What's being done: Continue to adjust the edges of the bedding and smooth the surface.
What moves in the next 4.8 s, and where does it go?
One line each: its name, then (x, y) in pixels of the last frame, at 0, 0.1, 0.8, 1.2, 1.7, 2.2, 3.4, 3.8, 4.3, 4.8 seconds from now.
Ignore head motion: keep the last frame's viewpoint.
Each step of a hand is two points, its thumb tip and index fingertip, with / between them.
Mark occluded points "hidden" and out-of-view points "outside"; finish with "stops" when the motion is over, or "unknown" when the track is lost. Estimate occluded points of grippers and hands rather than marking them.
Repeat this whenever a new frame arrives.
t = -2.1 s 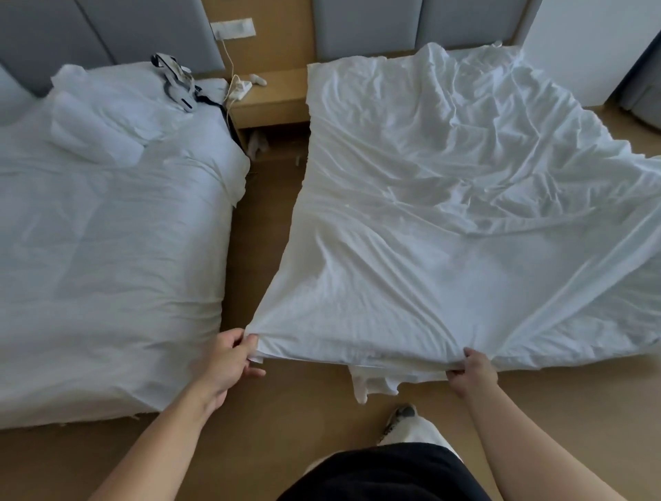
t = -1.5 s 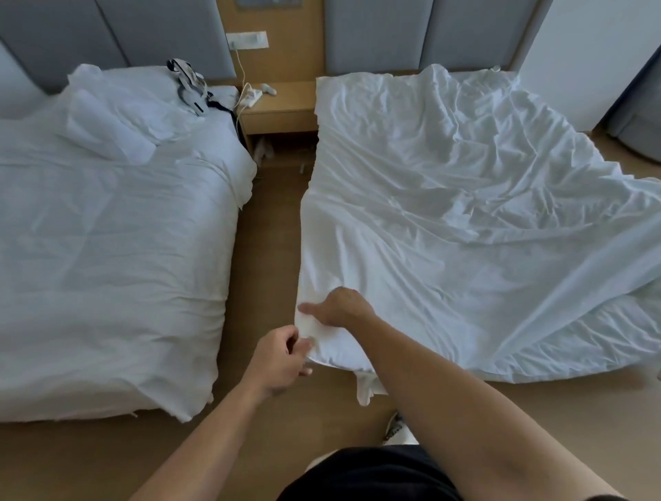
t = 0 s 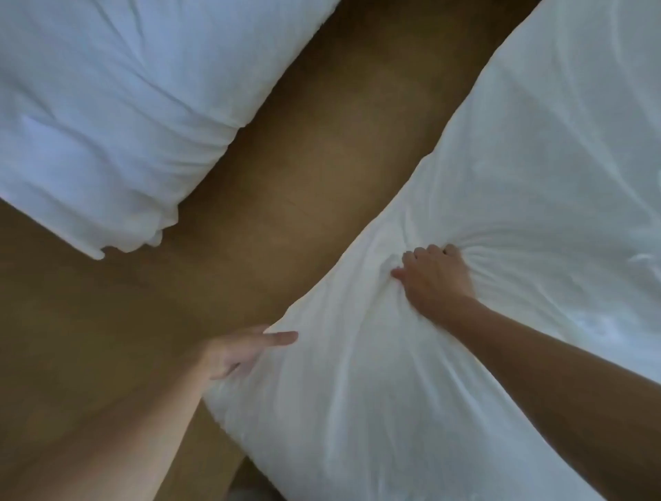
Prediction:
white duvet in its cover: (506, 269) (489, 262) (552, 275) (613, 347) outside outside outside outside outside outside
left hand: (303, 344)/(291, 342) (339, 312)/(326, 319) (350, 303)/(327, 301) (529, 355)/(500, 296) outside/(620, 452) outside outside outside outside outside
right hand: (395, 265)/(413, 262) (392, 256)/(410, 268) (533, 336)/(577, 318) (628, 463)/outside outside outside outside outside outside outside

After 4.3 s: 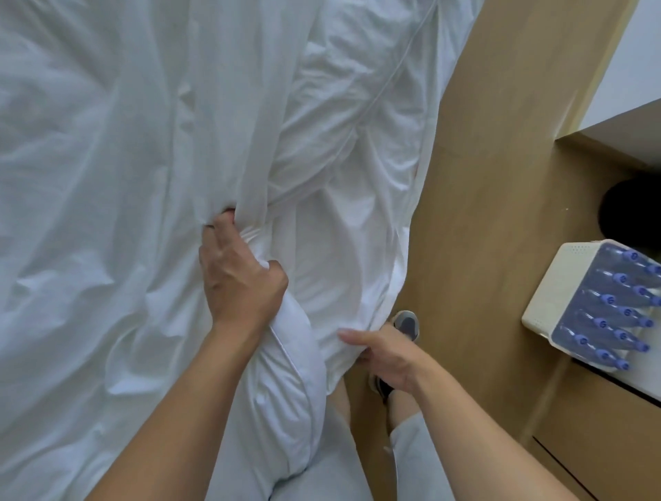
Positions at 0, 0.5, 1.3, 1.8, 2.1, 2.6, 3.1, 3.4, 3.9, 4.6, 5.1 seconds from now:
white duvet in its cover: (176, 196) (183, 242) (150, 285) (153, 304) (150, 323) (143, 350) (144, 364) (128, 378) (130, 371) (136, 347) (162, 316)
left hand: (261, 263)/(230, 215) (307, 378)/(272, 308) (231, 389)/(212, 333) (211, 360)/(208, 317) (174, 352)/(192, 306) (190, 365)/(209, 316) outside/(230, 464) outside/(179, 457) outside/(187, 464) outside/(222, 457) (300, 486)/(244, 418)
right hand: (337, 333)/(336, 317) (337, 357)/(346, 335) (374, 374)/(365, 376) (289, 471)/(283, 476) (296, 475)/(288, 475) (297, 479)/(299, 492) (273, 487)/(271, 497) outside outside (335, 416)/(328, 427) (316, 368)/(308, 370)

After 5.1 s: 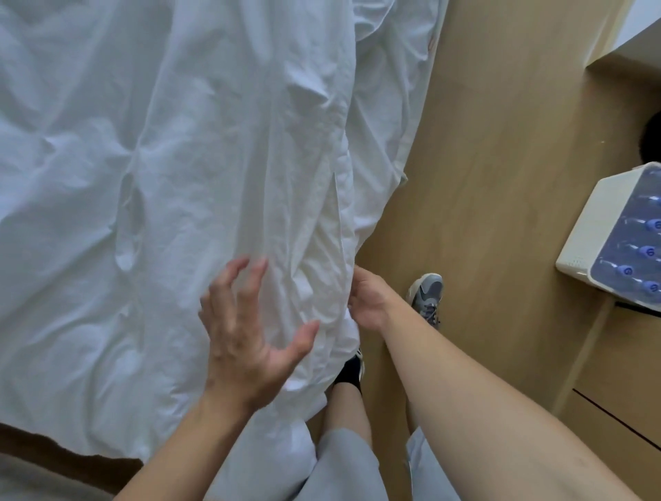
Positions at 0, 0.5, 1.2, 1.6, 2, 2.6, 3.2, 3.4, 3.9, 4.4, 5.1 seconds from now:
white duvet in its cover: (181, 196) (182, 133) (198, 25) outside outside outside outside outside outside outside outside
left hand: (317, 319)/(259, 256) (352, 248)/(360, 240) (285, 82)/(216, 43) (282, 79)/(191, 12) (196, 7)/(160, 14) outside outside outside outside outside outside
right hand: (334, 260)/(326, 270) (403, 239)/(409, 254) (431, 28)/(413, 51) outside/(399, 5) outside/(429, 3) outside outside outside outside outside outside

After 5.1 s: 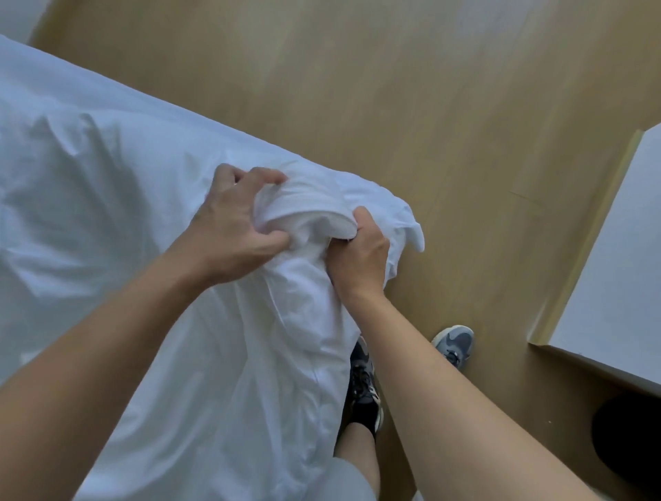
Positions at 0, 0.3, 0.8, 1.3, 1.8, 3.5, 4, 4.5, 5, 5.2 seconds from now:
white duvet in its cover: (165, 310) (153, 281) (177, 275) (198, 271) (199, 254) (247, 254) (261, 249) (249, 269) (216, 272) (209, 303)
left hand: (288, 234)/(289, 181) (310, 260)/(312, 229) (379, 261)/(351, 234) (349, 187)/(340, 187) (399, 255)/(365, 267) (354, 185)/(335, 157) (327, 191)/(318, 184) (323, 158)/(330, 144) (397, 291)/(367, 226) (348, 287)/(338, 223)
right hand: (347, 229)/(349, 238) (414, 203)/(412, 210) (401, 203)/(394, 197) (376, 198)/(384, 195) (421, 206)/(424, 210) (400, 200)/(394, 203) (402, 181)/(395, 177) (390, 219)/(384, 232) (376, 237)/(366, 241) (382, 267)/(412, 284)

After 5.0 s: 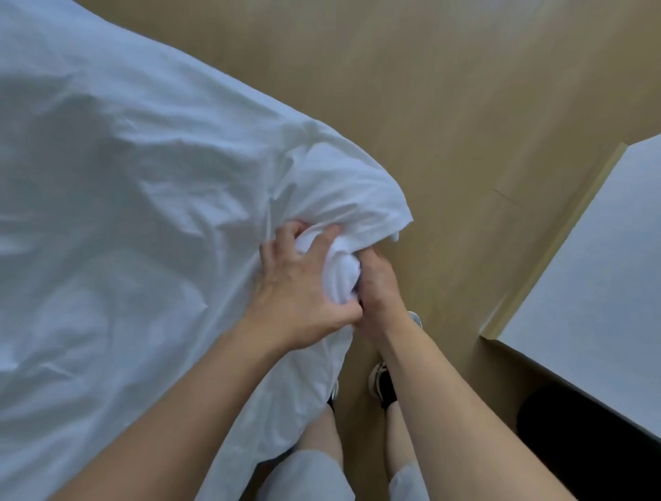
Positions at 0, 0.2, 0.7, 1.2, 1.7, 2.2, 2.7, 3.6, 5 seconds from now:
white duvet in its cover: (155, 258) (145, 292) (73, 313) (96, 261) (87, 208) (23, 177) outside outside outside
left hand: (358, 299)/(336, 223) (309, 283)/(305, 213) (315, 255)/(332, 241) (167, 193)/(173, 149) (162, 107)/(171, 73) outside (159, 41)/(79, 44) (28, 1)/(55, 34) outside
right hand: (345, 234)/(334, 235) (348, 268)/(377, 288) (386, 230)/(408, 235) (245, 176)/(290, 165) (249, 181)/(294, 168) (148, 36)/(191, 33) (204, 49)/(241, 59) outside outside

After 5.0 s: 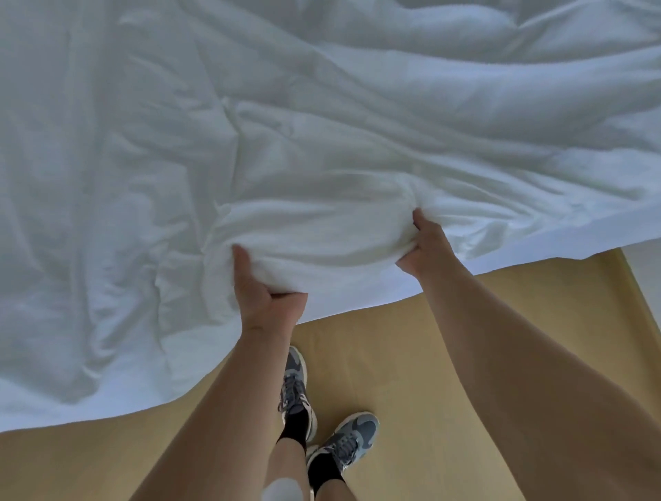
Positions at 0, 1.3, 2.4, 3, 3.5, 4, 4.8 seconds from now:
white duvet in its cover: (289, 155) (374, 171) (487, 135) (556, 107) (644, 76) outside outside
left hand: (248, 235)/(267, 233) (372, 285)/(381, 273) (543, 257)/(543, 255) (551, 251)/(547, 252) outside outside outside
right hand: (408, 210)/(397, 214) (546, 224)/(505, 226) (658, 173)/(628, 194) outside outside outside outside

